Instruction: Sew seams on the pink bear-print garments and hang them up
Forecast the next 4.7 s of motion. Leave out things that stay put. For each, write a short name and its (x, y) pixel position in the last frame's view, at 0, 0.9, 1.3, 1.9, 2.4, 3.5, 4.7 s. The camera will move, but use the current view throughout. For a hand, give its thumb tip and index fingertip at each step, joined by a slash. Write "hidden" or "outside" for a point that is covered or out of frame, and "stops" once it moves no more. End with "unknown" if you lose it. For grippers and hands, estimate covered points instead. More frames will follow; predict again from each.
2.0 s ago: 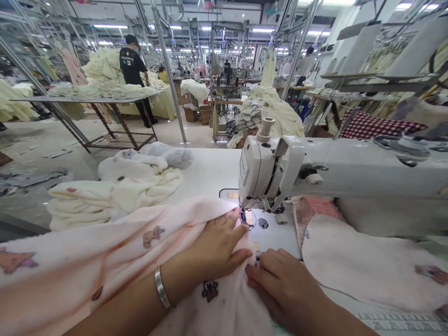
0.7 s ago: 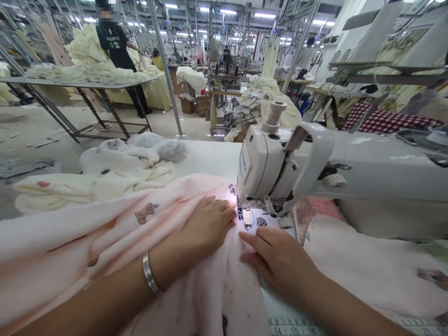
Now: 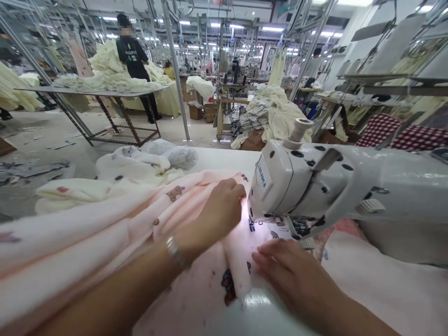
pink bear-print garment: (133, 233) (137, 232) (138, 232) (136, 231) (134, 236) (137, 234) (140, 226)
left hand: (240, 214)/(247, 210) (249, 286)/(247, 288) (245, 315)/(259, 297) (246, 275)/(250, 252) (248, 243)/(249, 233) (246, 247)/(250, 237) (233, 235)/(243, 229)
right hand: (264, 264)/(253, 256) (263, 287)/(257, 280) (263, 289)/(260, 296) (260, 291)/(253, 287) (261, 255)/(254, 255) (261, 258)/(257, 263) (279, 229)/(271, 234)

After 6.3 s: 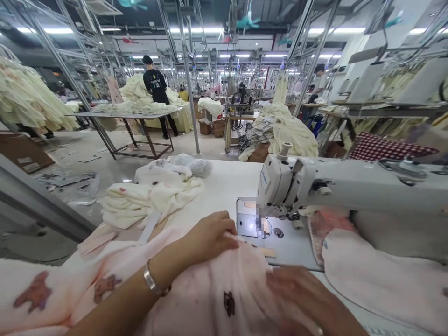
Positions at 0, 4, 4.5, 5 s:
pink bear-print garment: (140, 280) (139, 257) (144, 249) (129, 270)
small pink pocket piece: (385, 278) (385, 278) (399, 289) (298, 322)
left hand: (235, 244)/(235, 240) (259, 261)/(254, 229) (292, 315)/(283, 267) (240, 267)/(242, 264)

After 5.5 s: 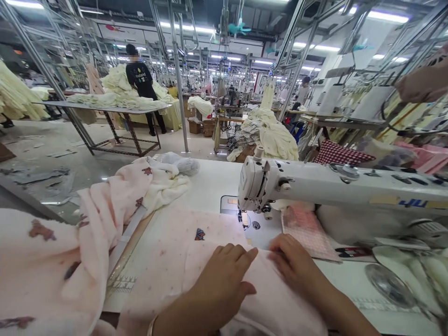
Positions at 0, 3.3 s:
pink bear-print garment: (119, 257) (164, 235)
small pink pocket piece: (262, 289) (232, 249)
left hand: (250, 287)/(256, 254) (245, 272)/(244, 241)

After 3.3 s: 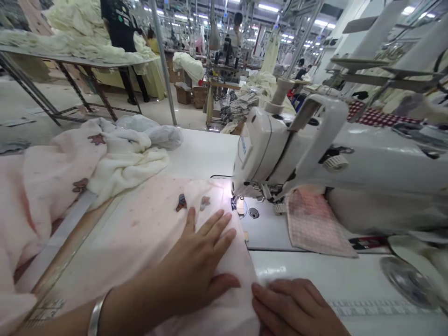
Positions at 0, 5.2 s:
pink bear-print garment: (112, 238) (50, 262)
small pink pocket piece: (221, 257) (206, 277)
left hand: (239, 281)/(238, 235) (236, 254)/(233, 221)

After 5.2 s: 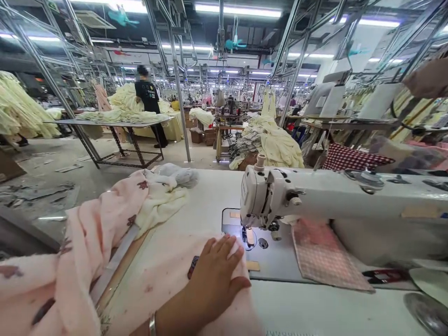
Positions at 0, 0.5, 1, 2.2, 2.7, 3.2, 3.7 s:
pink bear-print garment: (119, 275) (137, 267) (142, 270) (207, 241) (193, 235) (179, 229) (141, 247)
small pink pocket piece: (224, 303) (235, 300) (224, 279) (231, 254) (226, 253) (222, 253) (217, 227)
left hand: (249, 281)/(245, 250) (254, 267)/(250, 249) (267, 292)/(266, 273) (242, 217)/(244, 213) unknown

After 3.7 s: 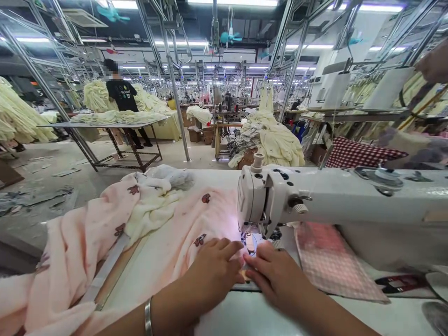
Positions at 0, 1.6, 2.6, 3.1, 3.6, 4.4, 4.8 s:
pink bear-print garment: (126, 261) outside (112, 306) (142, 277) (78, 312) (95, 321) (109, 310)
small pink pocket piece: (214, 233) outside hidden hidden (201, 307) (204, 317) (208, 312)
left hand: (242, 272)/(240, 266) (226, 255)/(224, 249) unknown
right hand: (250, 269)/(244, 261) outside unknown

